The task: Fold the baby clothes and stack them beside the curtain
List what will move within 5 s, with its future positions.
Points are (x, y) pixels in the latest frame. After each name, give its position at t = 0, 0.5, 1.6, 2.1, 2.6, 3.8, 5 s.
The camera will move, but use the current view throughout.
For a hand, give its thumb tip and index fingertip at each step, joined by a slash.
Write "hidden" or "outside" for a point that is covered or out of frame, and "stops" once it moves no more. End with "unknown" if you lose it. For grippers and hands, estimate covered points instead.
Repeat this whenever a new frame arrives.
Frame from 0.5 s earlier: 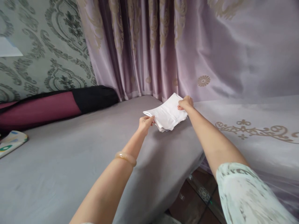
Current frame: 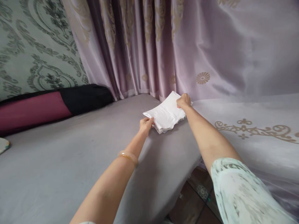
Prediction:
folded white garment: (166, 114) (166, 115) (164, 118) (160, 118) stops
left hand: (154, 118)/(153, 122) (153, 120)/(153, 125) (130, 136)/(130, 138) (108, 140)/(110, 139) (108, 140)/(110, 139) (101, 138)/(105, 136) outside
right hand: (179, 101)/(179, 99) (178, 105)/(179, 103) (173, 108)/(173, 105) (167, 108)/(167, 106) (160, 112)/(159, 110) (109, 135)/(107, 132) (85, 149)/(87, 143)

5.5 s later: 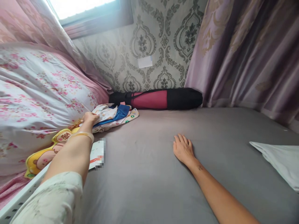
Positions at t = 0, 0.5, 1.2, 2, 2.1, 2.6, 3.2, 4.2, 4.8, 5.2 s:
lion-print baby shirt: (104, 113) (109, 109) (155, 109) (176, 119) (177, 122) (202, 141) (193, 143) (179, 122) (178, 115) (180, 115)
left hand: (100, 116)/(96, 117) (111, 100)/(109, 97) (152, 88)/(152, 77) (169, 96)/(178, 88) (165, 96)/(169, 90) (172, 115)/(169, 115) (172, 118)/(169, 120) (152, 93)/(151, 96) (159, 93)/(158, 95) (160, 92)/(160, 96)
right hand: (175, 143)/(174, 137) (175, 142)/(174, 138) (177, 142)/(173, 136) (180, 130)/(178, 122) (191, 122)/(188, 118) (220, 122)/(220, 112) (208, 127)/(207, 123) (209, 94)/(206, 98) (203, 95)/(204, 98) (210, 93)/(207, 96)

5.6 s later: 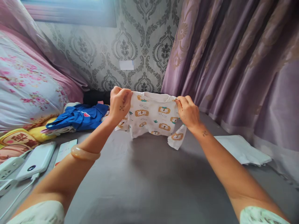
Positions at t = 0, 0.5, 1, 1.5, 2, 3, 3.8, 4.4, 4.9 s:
lion-print baby shirt: (152, 115) (148, 138) (148, 154) (148, 147) (148, 144) (149, 141) (149, 138) stops
left hand: (131, 94)/(132, 93) (119, 99)/(120, 98) (134, 125)/(135, 126) (134, 122)/(134, 123) (136, 122)/(136, 123) (144, 123)/(144, 120) (166, 129)/(167, 128) (167, 131)/(169, 128) (170, 132)/(170, 127)
right hand: (176, 100)/(176, 101) (175, 106)/(175, 109) (162, 128)/(162, 129) (160, 125)/(160, 126) (158, 123)/(158, 124) (172, 127)/(172, 130) (183, 135)/(184, 133) (192, 130)/(194, 132) (194, 130)/(196, 128)

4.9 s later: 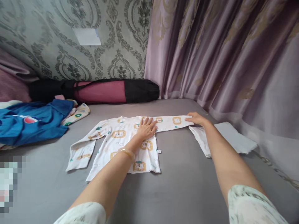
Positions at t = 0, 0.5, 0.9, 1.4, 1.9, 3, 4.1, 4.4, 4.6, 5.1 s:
lion-print baby shirt: (129, 143) (130, 144) (130, 144) (130, 144) (124, 146) (132, 141) (131, 143) (133, 143) stops
blue baby garment: (29, 121) (29, 121) (29, 121) (29, 121) (29, 121) (22, 120) (15, 121) stops
left hand: (156, 127)/(157, 121) (157, 128)/(157, 122) (157, 128)/(157, 122) (133, 134)/(135, 124) (78, 151)/(69, 151) (33, 113)/(36, 115) (62, 135)/(65, 134) (55, 143)/(63, 140) (48, 141)/(49, 140) (57, 132)/(53, 134)
right hand: (183, 121)/(185, 119) (165, 120)/(164, 116) (167, 120)/(170, 117) (171, 122)/(173, 119) (128, 122)/(127, 119) (109, 126)/(108, 122) (109, 127)/(108, 123) (108, 127)/(108, 123) stops

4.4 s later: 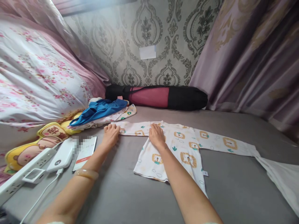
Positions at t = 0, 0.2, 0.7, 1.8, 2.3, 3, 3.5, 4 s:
left hand: (116, 132)/(119, 131) (111, 129)/(111, 128) (117, 124)/(114, 124) (149, 129)/(152, 129) (149, 129)/(151, 125) (140, 130)/(142, 130) (142, 133)/(139, 136) (148, 136)/(146, 136)
right hand: (151, 129)/(150, 125) (150, 128)/(150, 125) (149, 129)/(150, 124) (173, 133)/(176, 127) (177, 134)/(180, 127) (177, 134)/(180, 127) (202, 134)/(199, 133) (197, 148)/(199, 150)

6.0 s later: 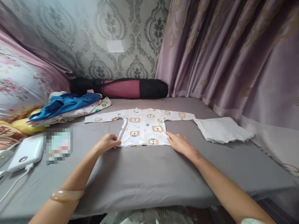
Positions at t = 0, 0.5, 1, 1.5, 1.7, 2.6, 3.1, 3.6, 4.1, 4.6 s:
left hand: (121, 142)/(117, 144) (126, 122)/(122, 123) (123, 122)/(122, 117) (140, 122)/(140, 120) (145, 123)/(143, 119) (145, 124)/(144, 119) (145, 125)/(144, 119) (156, 116)/(157, 115) (165, 118)/(162, 112) (165, 120)/(162, 112)
right hand: (170, 138)/(166, 135) (162, 125)/(160, 126) (149, 127)/(150, 121) (151, 119)/(152, 115) (150, 116)/(151, 112) (162, 107)/(162, 104) (181, 113)/(188, 113) (181, 113)/(183, 114) (183, 102)/(184, 103) (167, 100)/(167, 99)

